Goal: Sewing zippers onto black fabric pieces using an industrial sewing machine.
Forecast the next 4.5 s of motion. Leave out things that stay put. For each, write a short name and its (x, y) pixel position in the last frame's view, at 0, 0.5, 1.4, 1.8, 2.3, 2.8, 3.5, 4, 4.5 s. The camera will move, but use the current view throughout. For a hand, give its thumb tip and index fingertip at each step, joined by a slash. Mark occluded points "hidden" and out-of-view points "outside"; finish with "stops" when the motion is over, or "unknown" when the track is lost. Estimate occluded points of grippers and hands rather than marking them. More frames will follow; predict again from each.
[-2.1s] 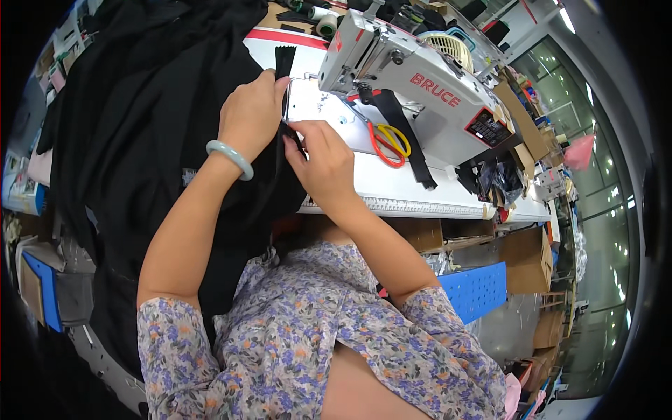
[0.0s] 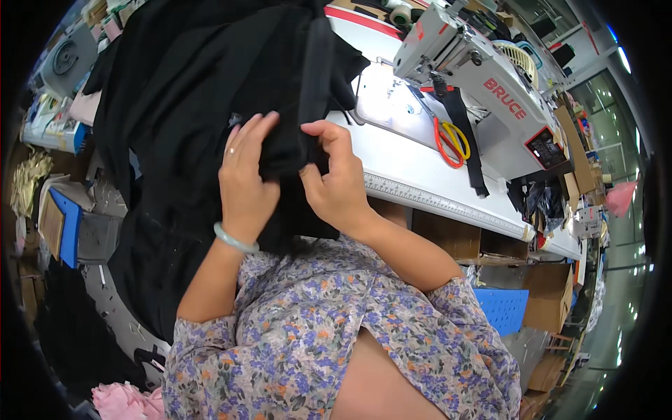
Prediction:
black garment with zipper: (262, 121) (264, 165) (274, 162) (263, 128) (273, 144) (173, 103) (292, 52) (288, 57) (291, 64)
small black fabric strip: hidden hidden hidden hidden hidden hidden hidden (468, 163) (377, 132)
left hand: (273, 168)/(272, 125) (272, 149)/(271, 132) (284, 108)/(283, 117) (272, 206)/(276, 166) (258, 95)/(251, 75) unknown
right hand: (307, 164)/(311, 126) (317, 131)/(304, 127) (297, 116)/(300, 129) (315, 124)/(310, 132) (244, 89)/(256, 87) (456, 147)/(454, 140) (511, 191)/(511, 187) (471, 163)/(478, 145) (385, 126)/(392, 112)

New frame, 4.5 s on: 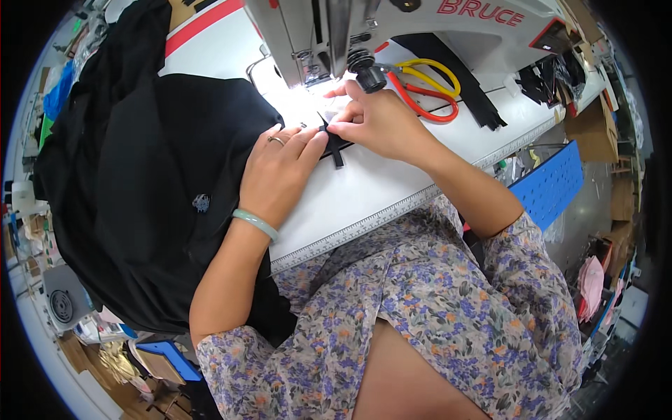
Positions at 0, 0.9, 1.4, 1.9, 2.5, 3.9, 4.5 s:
black garment with zipper: (184, 178) (178, 171) (176, 158) (169, 156) (171, 158) (169, 157) (157, 165)
small black fabric strip: (332, 145) (320, 120) (324, 118) (318, 113) (317, 109) (312, 99) (297, 97)
left hand: (311, 156)/(319, 136) (302, 139)/(314, 121) (303, 127)/(314, 113) (294, 121)/(308, 107) (289, 124)/(300, 111) (285, 97)/(286, 96) (280, 94)/(265, 86)
right hand: (336, 127)/(331, 99) (340, 118)/(329, 112) (330, 109)/(338, 92) (331, 103)/(336, 94) (329, 119)/(327, 112) (330, 115)/(321, 105) (327, 109)/(327, 103)

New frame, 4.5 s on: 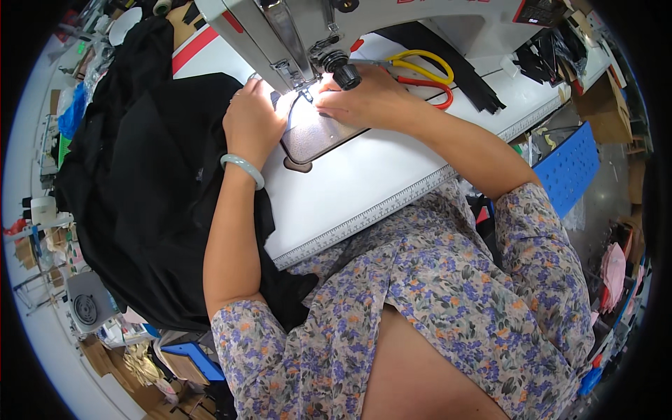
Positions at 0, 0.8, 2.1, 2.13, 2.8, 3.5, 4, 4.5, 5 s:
black garment with zipper: (173, 173) (198, 235) (207, 236) (207, 237) (222, 234) (212, 284) (247, 264) (261, 265) (262, 269)
red and yellow scissors: (414, 76) (414, 76) (371, 242) (370, 241) (419, 120) (422, 88) stops
small black fabric strip: (298, 101) hidden (320, 234) (319, 234) (338, 208) hidden hidden hidden (371, 181)
black zipper end piece: hidden (268, 144) (307, 170) (306, 171) (344, 109) (379, 85) stops
left hand: (281, 100)/(267, 94) (264, 199)/(263, 195) (282, 224)/(285, 213) (281, 225)/(285, 214) (304, 212)/(309, 202) (82, 268)/(79, 264) (194, 233)/(196, 207) (258, 241)/(241, 243) (270, 236)/(271, 222)
right hand: (327, 110)/(326, 104) (285, 202)/(282, 194) (363, 271)/(352, 211) (362, 270)/(353, 213) (418, 129)/(422, 102) (287, 258)/(261, 241) (314, 216)/(313, 193) (329, 198)/(334, 185) (298, 231)/(302, 216)

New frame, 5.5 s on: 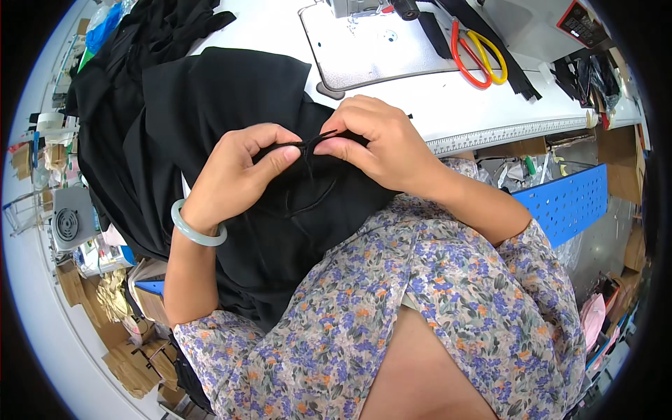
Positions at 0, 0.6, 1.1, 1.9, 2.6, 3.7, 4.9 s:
black garment with zipper: (273, 184) (268, 189) (268, 192) (266, 194) (270, 194) (280, 162) (278, 109)
left hand: (296, 153)/(292, 152) (300, 144)/(298, 145) (296, 154)/(294, 146) (301, 154)/(296, 149) (301, 156)/(299, 152) (281, 48)/(281, 44) (348, 87)/(344, 75)
right hand: (326, 148)/(331, 138) (315, 155)/(318, 128) (319, 156)/(318, 142) (322, 170)/(324, 161) (319, 168)/(329, 155) (290, 92)/(330, 107) (366, 75)/(373, 68)

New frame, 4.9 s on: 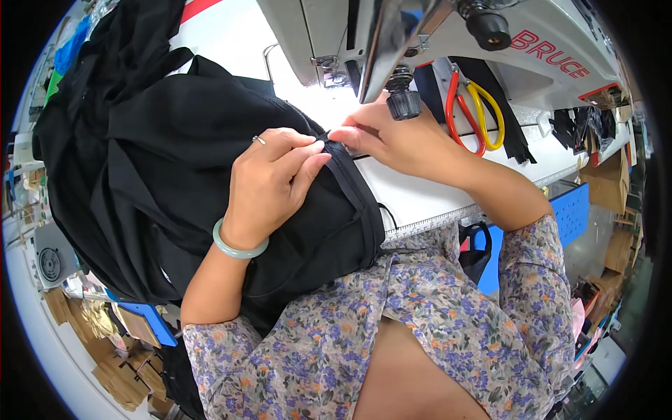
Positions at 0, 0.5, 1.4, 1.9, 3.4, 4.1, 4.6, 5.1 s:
black garment with zipper: (242, 189) (234, 184) (237, 180) (235, 177) (247, 185) (257, 177) stops
small black fabric strip: (388, 214) (386, 216) (386, 215) (383, 214) (381, 200) (381, 184) (377, 180) (377, 171)
left hand: (319, 159)/(314, 147) (321, 157)/(310, 126) (328, 167)/(317, 137) (309, 147)/(315, 138) (312, 131)/(322, 123) (317, 108)/(324, 104) (315, 105)/(322, 101) (316, 101)/(314, 95)
right hand: (340, 146)/(349, 131) (340, 145)/(340, 134) (338, 138)/(340, 126) (353, 147)/(339, 137) (350, 131)/(358, 115) (353, 116)/(354, 102) (348, 107)/(349, 92) (349, 101)/(347, 83)

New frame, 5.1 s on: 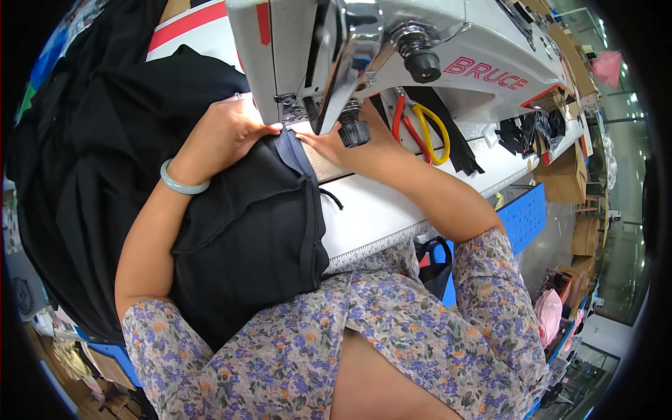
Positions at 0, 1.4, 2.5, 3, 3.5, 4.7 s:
black garment with zipper: (220, 205) (225, 288) (218, 294) (221, 296) stops
small black fabric strip: (332, 197) (291, 194) (276, 212) (279, 225) hidden hidden
left hand: (272, 134)/(270, 127) (243, 239)/(220, 239) (255, 247)/(258, 238) (257, 255)/(265, 251) (262, 257)/(264, 251) (265, 268)/(278, 268)
right hand: (303, 132)/(301, 115) (304, 229)/(290, 220) (279, 248)/(276, 243) (292, 226)/(278, 235) (281, 245)/(273, 237) (287, 253)/(281, 243)

